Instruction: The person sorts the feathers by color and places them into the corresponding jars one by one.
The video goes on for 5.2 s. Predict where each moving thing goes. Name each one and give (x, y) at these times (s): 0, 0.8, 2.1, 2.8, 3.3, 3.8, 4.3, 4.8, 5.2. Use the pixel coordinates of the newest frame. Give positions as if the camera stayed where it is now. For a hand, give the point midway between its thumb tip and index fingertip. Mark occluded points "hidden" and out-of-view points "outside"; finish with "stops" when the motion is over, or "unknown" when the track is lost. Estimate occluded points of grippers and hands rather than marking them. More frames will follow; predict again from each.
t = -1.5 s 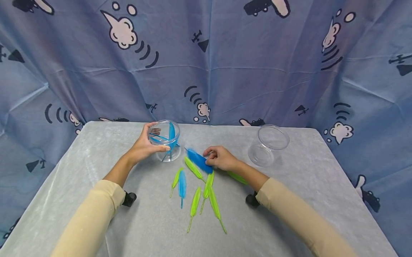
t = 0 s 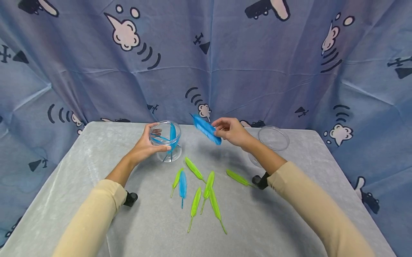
large dark blue feather: (206, 129) (184, 123) (170, 129) (168, 135) (169, 134) (166, 137) (169, 137) stops
right hand: (220, 130) (200, 122) (187, 121) (180, 127) (180, 126) (174, 132) (179, 123) (192, 139) (190, 159)

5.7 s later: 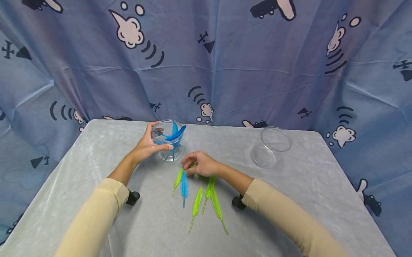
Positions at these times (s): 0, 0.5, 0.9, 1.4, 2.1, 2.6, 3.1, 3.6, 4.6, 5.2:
light blue feather: (184, 186) (184, 187) (186, 183) (185, 164) (182, 136) (180, 121) (180, 126) (175, 133) (171, 145) (171, 145)
right hand: (191, 169) (189, 172) (191, 166) (192, 148) (194, 119) (194, 105) (190, 112) (184, 122) (190, 125) (249, 118)

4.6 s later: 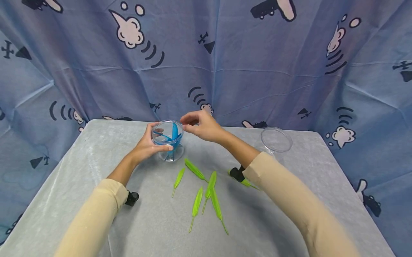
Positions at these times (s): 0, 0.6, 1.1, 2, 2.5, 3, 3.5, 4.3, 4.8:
left hand: (173, 133) (173, 134) (173, 133) (161, 117) (184, 147) (188, 167) (189, 170) (193, 170) (198, 170)
right hand: (190, 125) (249, 119) (287, 128) (286, 136) (278, 139) stops

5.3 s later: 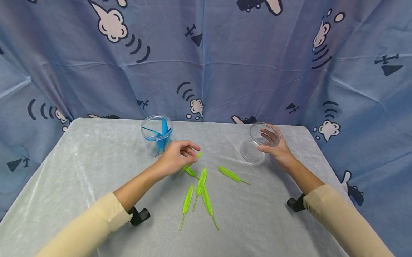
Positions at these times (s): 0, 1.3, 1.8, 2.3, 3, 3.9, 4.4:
small green feather: (189, 163) (243, 131) (258, 125) (259, 137) (253, 147) stops
left hand: (205, 155) (253, 123) (263, 119) (267, 129) (267, 133) (207, 151) (194, 158)

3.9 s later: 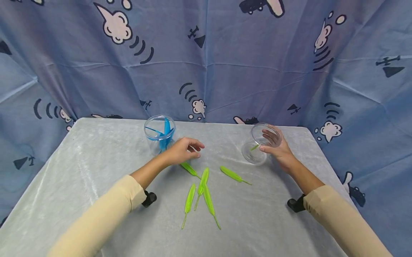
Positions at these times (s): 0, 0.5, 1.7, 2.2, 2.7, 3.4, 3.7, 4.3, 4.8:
broad green feather: (189, 168) (190, 170) (191, 168) (201, 150) (214, 139) (239, 127) (246, 126) (254, 129) (259, 136)
left hand: (209, 151) (196, 157) (191, 160) (200, 142) (213, 131) (235, 119) (243, 117) (254, 118) (265, 124)

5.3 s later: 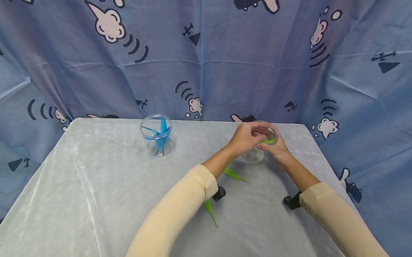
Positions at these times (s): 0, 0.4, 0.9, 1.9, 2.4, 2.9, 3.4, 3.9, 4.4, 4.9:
slender green feather: (186, 201) (186, 201) (186, 201) (186, 201) (185, 200) (185, 201) (186, 196) (194, 176) (207, 156) (222, 145)
left hand: (273, 131) (265, 136) (237, 142) (204, 178) (201, 183) (201, 182) (202, 177) (208, 158) (219, 140) (225, 128)

